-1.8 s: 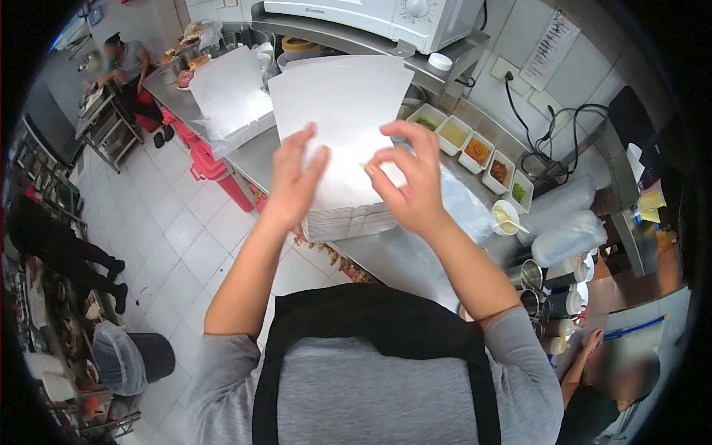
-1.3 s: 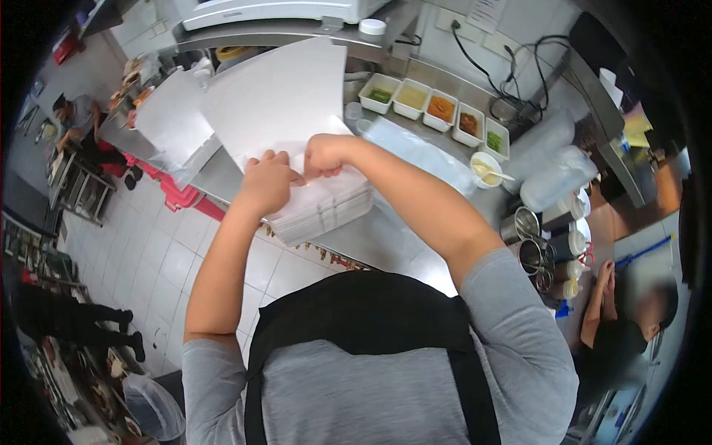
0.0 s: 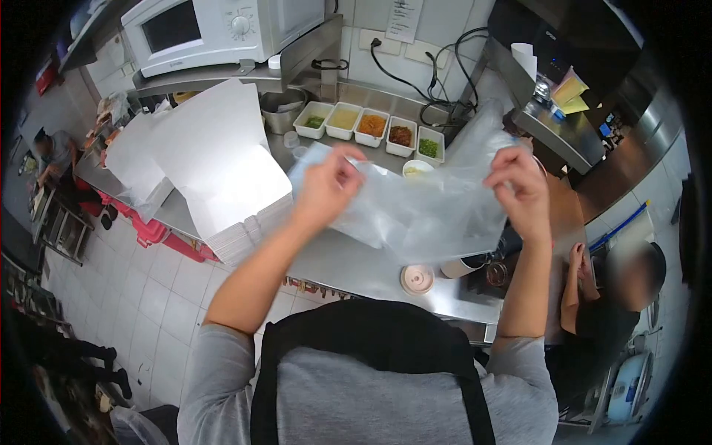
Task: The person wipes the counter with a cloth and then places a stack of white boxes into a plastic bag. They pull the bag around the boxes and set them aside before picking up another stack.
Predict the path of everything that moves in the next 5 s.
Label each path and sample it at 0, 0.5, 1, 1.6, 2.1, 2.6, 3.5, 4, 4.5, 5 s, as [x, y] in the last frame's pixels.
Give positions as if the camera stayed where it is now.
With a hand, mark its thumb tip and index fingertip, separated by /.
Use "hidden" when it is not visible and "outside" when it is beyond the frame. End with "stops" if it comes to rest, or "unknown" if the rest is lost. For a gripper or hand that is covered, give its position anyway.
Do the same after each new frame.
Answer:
white paper takeout box: [222, 165] [222, 165] [222, 165] [222, 165] [222, 165] [222, 165] [222, 165] [222, 165] [222, 165] [199, 187]
clear plastic sheet: [428, 206] [372, 166] [293, 194] [221, 190] [218, 184] [227, 190] [220, 188] [210, 190] [208, 193] [203, 216]
left hand: [358, 180]/[355, 151] [287, 212]/[284, 176] [221, 253]/[220, 219] [183, 237]/[174, 204] [186, 241]/[176, 213] [193, 255]/[179, 225] [187, 237]/[180, 212] [184, 220]/[179, 198] [177, 229]/[171, 214] [154, 142]/[145, 123]
right hand: [501, 186]/[486, 177] [462, 155]/[460, 121] [440, 124]/[431, 110] [296, 153]/[290, 146] [293, 160]/[288, 147] [317, 180]/[323, 159] [304, 164]/[299, 148] [252, 171]/[244, 169] [243, 201]/[243, 201] [220, 163]/[198, 162]

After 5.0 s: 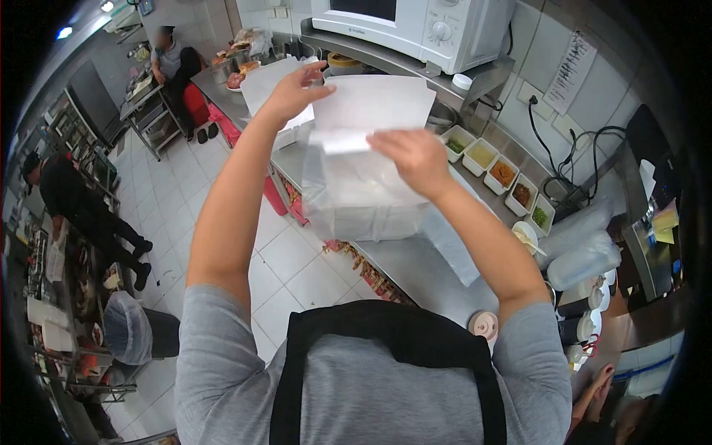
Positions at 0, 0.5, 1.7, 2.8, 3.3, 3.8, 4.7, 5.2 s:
white paper takeout box: [362, 156] [390, 153] [199, 68] [278, 85] [284, 95] [278, 93] stops
clear plastic sheet: [356, 184] [388, 180] [185, 90] [281, 109] [282, 118] hidden hidden hidden
left hand: [328, 90]/[322, 69] [279, 75]/[281, 80] [192, 124]/[171, 116] [260, 98]/[245, 86] [290, 132]/[298, 124] [306, 124]/[307, 118] [383, 135]/[379, 113] [432, 176]/[431, 152]
right hand: [395, 146]/[376, 134] [456, 120]/[429, 111] [371, 230]/[349, 218] [456, 227]/[457, 207] [450, 261]/[453, 247] [496, 328]/[501, 321] [562, 390]/[557, 392] [556, 407]/[553, 403]

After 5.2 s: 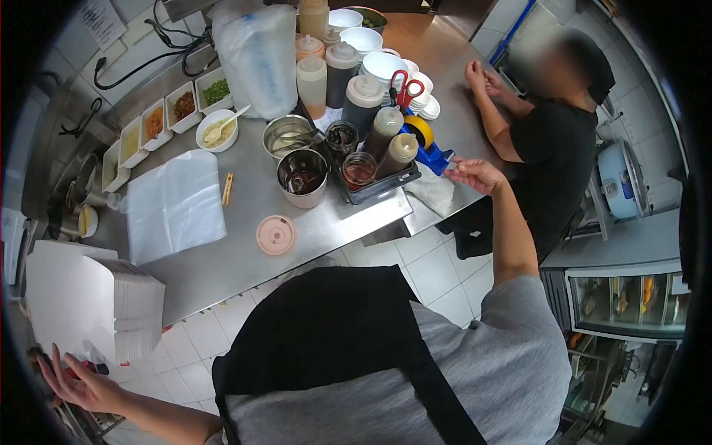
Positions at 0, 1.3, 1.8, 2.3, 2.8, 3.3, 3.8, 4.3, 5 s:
clear plastic sheet: hidden hidden hidden hidden hidden hidden [162, 210] [163, 216] [56, 170]
stack of clear plastic sheets: [175, 206] [175, 206] [175, 206] [175, 206] [175, 206] [175, 206] [175, 206] [175, 206] [167, 188]
small piece of clear tape: [452, 166] [126, 300] [83, 352] [79, 355] [68, 336] [107, 319] [105, 317] hidden hidden
left hand: [63, 357]/[51, 350] [121, 329]/[118, 327] [99, 365]/[80, 352] [88, 353]/[78, 350] [74, 350]/[70, 342] [106, 331]/[111, 322] [93, 323]/[91, 321] [103, 318]/[98, 314] [100, 201]/[83, 177]
right hand: [460, 164]/[453, 164] [151, 266]/[138, 245] [100, 339]/[81, 323] [82, 342]/[70, 330] [74, 330]/[72, 326] [106, 308]/[106, 300] [187, 224]/[176, 200] [184, 207]/[185, 202] unknown

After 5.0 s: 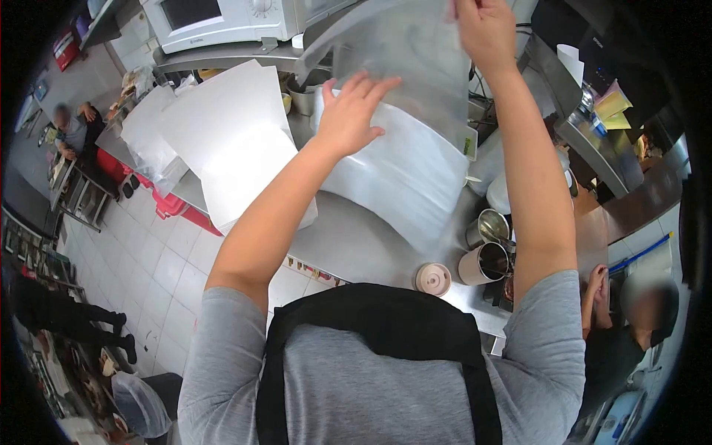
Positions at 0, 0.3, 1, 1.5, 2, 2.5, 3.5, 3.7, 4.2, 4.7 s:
clear plastic sheet: [400, 72] [396, 64] [481, 72] [378, 82] [242, 101] [223, 121] [237, 137] [237, 139] [239, 150] [236, 161]
stack of clear plastic sheets: [395, 172] [401, 194] [361, 233] stops
left hand: [381, 131]/[393, 102] [391, 175]/[377, 169] [400, 67]/[401, 44] [297, 46]/[303, 3] [179, 159]/[174, 123] [161, 185]/[140, 137] [183, 194]/[166, 157] [181, 194]/[165, 160] [182, 193]/[167, 156] [179, 210]/[173, 176]

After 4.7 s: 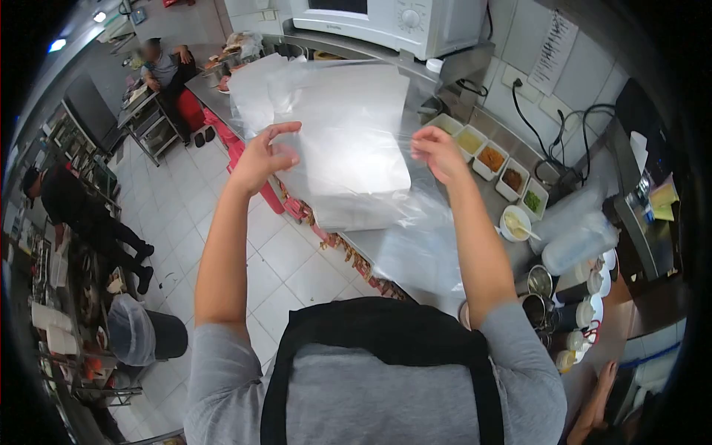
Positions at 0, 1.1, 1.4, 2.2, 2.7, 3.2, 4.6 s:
white paper takeout box: [354, 133] [354, 133] [354, 133] [354, 133] [354, 133] [354, 133] [356, 113]
clear plastic sheet: [354, 145] [353, 158] [352, 158] [345, 158] [344, 159] [355, 164] [355, 151]
left hand: [296, 163]/[297, 132] [299, 177]/[296, 153] [294, 200]/[289, 164] [299, 205]/[297, 182] [295, 223]/[299, 194] [296, 232]/[293, 219] [308, 210]/[320, 184]
right hand: [418, 141]/[412, 135] [415, 165]/[416, 152] [416, 174]/[426, 146] [364, 169]/[355, 168] [373, 176]/[368, 164] [433, 191]/[434, 161] [408, 16]/[381, 1]

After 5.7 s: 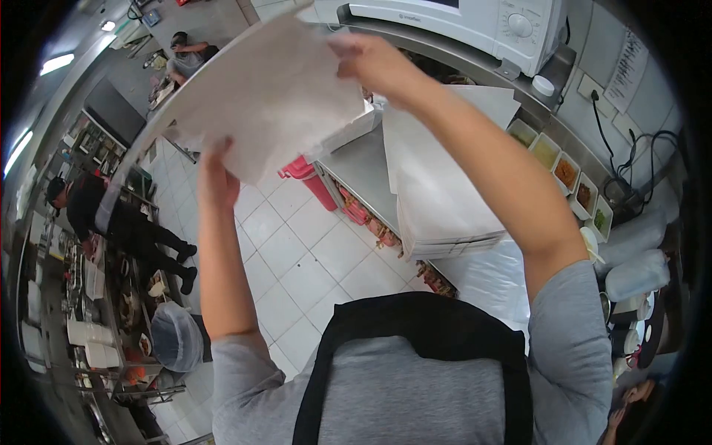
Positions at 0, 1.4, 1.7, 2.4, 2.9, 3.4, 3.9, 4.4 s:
white paper takeout box: [261, 100] [323, 84] [332, 88] [329, 85] [346, 77] stops
clear plastic sheet: [239, 117] [323, 107] [331, 114] [326, 108] hidden hidden hidden hidden
left hand: [223, 139]/[221, 123] [338, 126]/[338, 114] [332, 121]/[330, 113] [338, 111]/[340, 113] [328, 118]/[333, 112] [301, 102]/[299, 90] [449, 206]/[450, 169] [506, 304]/[519, 273]
right hand: [329, 73]/[320, 54] [575, 285]/[583, 273] [569, 317]/[575, 307] [558, 312]/[563, 305] [595, 375]/[596, 376] [603, 404]/[601, 405] [600, 399]/[595, 400] [589, 419]/[583, 418]

